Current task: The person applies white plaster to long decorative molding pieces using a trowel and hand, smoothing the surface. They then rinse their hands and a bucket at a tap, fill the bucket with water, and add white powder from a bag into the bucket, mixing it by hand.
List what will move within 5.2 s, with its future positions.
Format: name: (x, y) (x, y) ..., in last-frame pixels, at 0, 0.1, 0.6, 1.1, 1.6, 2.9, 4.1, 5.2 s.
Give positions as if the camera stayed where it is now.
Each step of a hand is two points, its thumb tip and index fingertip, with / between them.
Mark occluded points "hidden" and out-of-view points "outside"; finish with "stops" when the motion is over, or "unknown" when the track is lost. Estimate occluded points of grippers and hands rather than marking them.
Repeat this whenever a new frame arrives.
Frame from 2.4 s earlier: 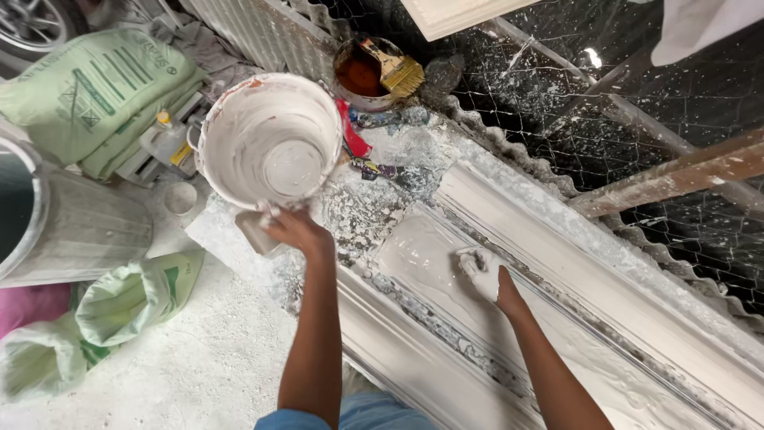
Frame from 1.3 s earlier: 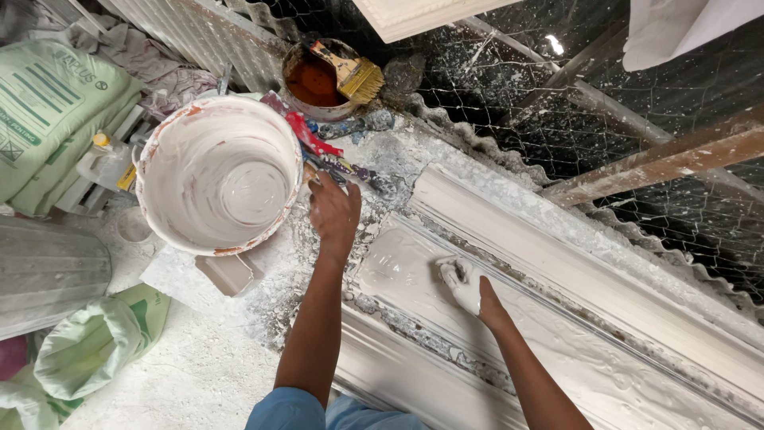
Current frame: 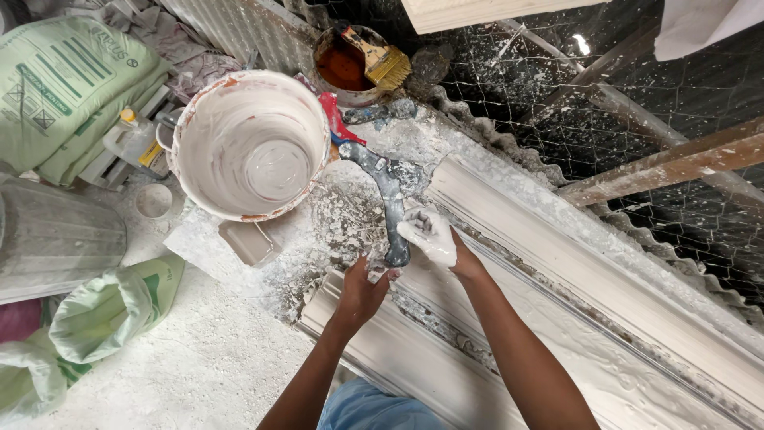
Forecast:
curved dark plaster scraper: (389, 195) (389, 194) (384, 196) (374, 224) (340, 217) (369, 219) (377, 220) (376, 219)
left hand: (394, 271)/(385, 257) (392, 268)/(387, 258) (383, 262)/(382, 257) (327, 246)/(327, 230) (338, 270)/(338, 264) (360, 267)/(354, 264) (367, 264)/(359, 261) (367, 264)/(358, 263)
right hand: (399, 229)/(401, 226) (399, 229)/(401, 225) (398, 229)/(399, 223) (411, 217)/(406, 212) (401, 263)/(402, 242) (390, 242)/(396, 228) (394, 243)/(390, 230) (396, 244)/(399, 235)

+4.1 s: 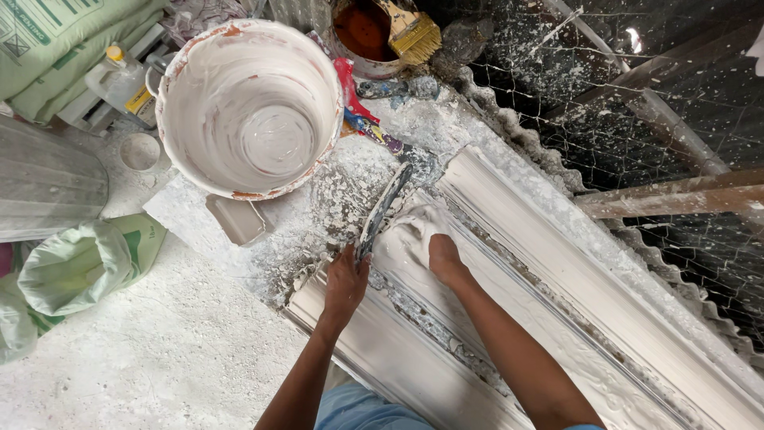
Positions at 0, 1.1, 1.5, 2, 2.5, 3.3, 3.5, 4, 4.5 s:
curved dark plaster scraper: (382, 209) (381, 209) (382, 210) (385, 210) (388, 216) (395, 224) (399, 226) (394, 223) (422, 245)
left hand: (366, 255)/(358, 250) (366, 256)/(357, 253) (366, 257)/(357, 253) (367, 258)/(358, 250) (369, 259)/(356, 245) (376, 266)/(365, 250) (379, 268)/(369, 258) (376, 270)/(370, 251) (407, 293)/(398, 279)
right hand: (398, 237)/(395, 222) (400, 238)/(404, 228) (401, 241)/(406, 232) (408, 231)/(412, 211) (426, 196)/(420, 194) (406, 227)/(412, 185) (408, 235)/(419, 184) (397, 228)/(402, 178) (426, 256)/(439, 199)

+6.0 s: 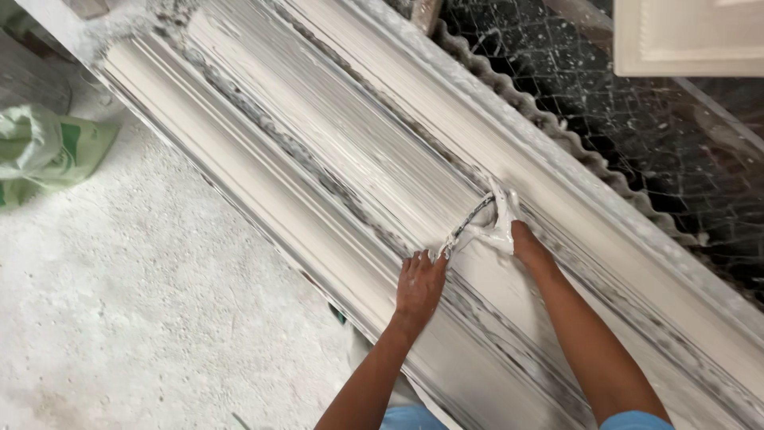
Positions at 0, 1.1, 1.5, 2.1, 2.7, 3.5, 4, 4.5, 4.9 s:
curved dark plaster scraper: (468, 221) (699, 427) outside outside outside outside outside outside outside
left hand: (441, 269)/(442, 251) outside outside outside outside outside outside outside outside
right hand: (464, 234)/(486, 180) outside/(722, 375) outside outside outside outside outside outside outside

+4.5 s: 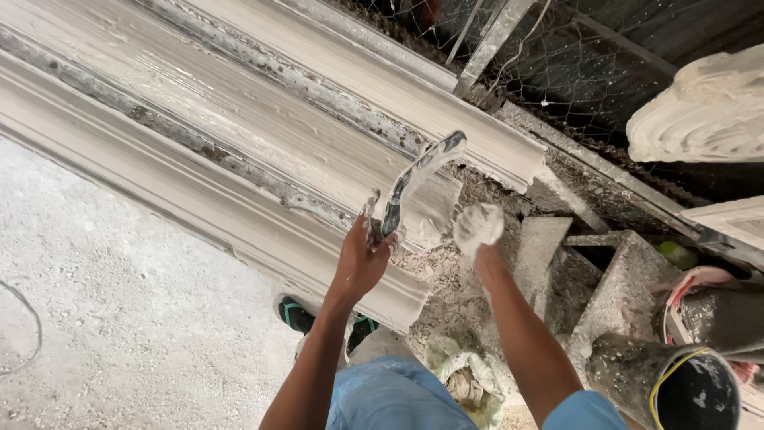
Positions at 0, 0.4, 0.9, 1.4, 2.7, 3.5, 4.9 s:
curved dark plaster scraper: (412, 177) (411, 177) (406, 185) (445, 193) (380, 208) outside outside
left hand: (392, 235)/(383, 226) (393, 237)/(385, 227) (386, 244)/(381, 237) (419, 244)/(422, 224) (342, 261)/(347, 250) outside outside
right hand: (484, 200)/(483, 213) (429, 239)/(434, 223) (452, 194)/(455, 191) (503, 189)/(509, 181) (554, 179)/(537, 181) outside outside

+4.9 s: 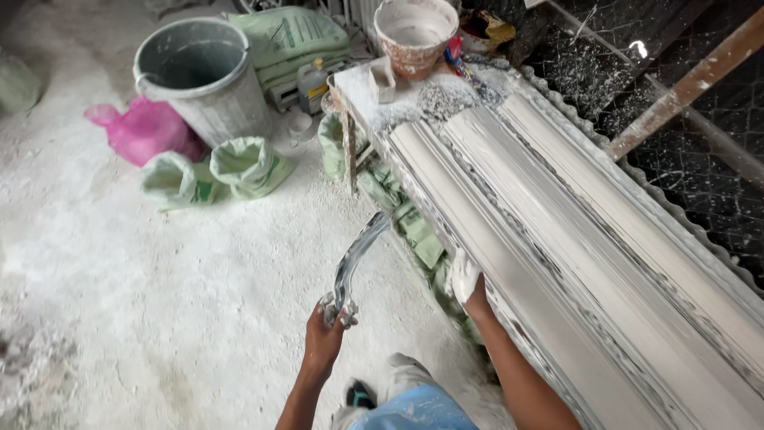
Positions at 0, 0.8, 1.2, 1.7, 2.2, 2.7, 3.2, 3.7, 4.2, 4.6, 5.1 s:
plaster-coated bucket: (415, 35) (415, 35) (415, 35) (427, 42) (503, 254) outside outside outside hidden hidden hidden
curved dark plaster scraper: (356, 253) (398, 95) (394, 105) hidden hidden hidden hidden hidden hidden hidden hidden
left hand: (345, 310)/(343, 301) (371, 106)/(379, 101) (366, 91)/(361, 82) (408, 77)/(387, 82) (441, 235)/(456, 221) outside outside outside unknown
right hand: (459, 248)/(450, 270) (413, 176)/(407, 192) (427, 172)/(409, 184) (411, 260)/(389, 254) (406, 420)/(388, 396) outside outside outside unknown

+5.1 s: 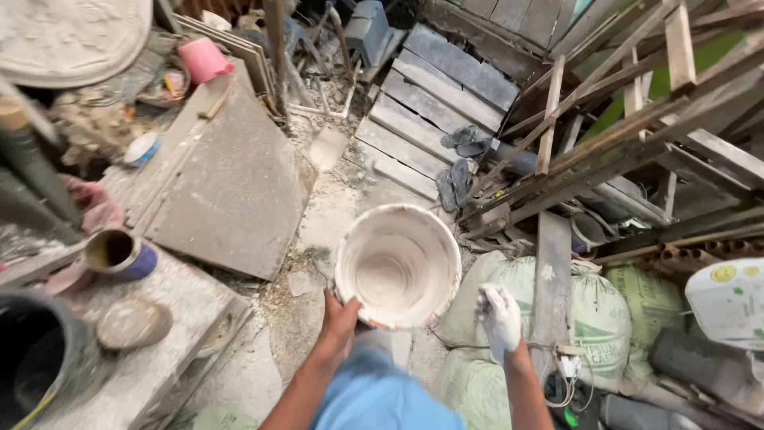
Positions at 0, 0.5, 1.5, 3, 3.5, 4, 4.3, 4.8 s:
plaster-coated bucket: (398, 266) (386, 119) (331, 103) (332, 218) stops
left hand: (364, 288)/(354, 266) (373, 152)/(354, 152) (360, 116)/(356, 143) (308, 148)/(305, 146) (285, 130)/(285, 129) (283, 125)/(283, 130) (287, 130)/(284, 129) (280, 134)/(275, 141)
right hand: (489, 288)/(484, 288) (469, 117)/(464, 121) (350, 46)/(352, 54) (275, 129)/(279, 135) (278, 134)/(274, 142) (291, 135)/(291, 141) (283, 136)/(282, 144) (281, 135)/(282, 145)

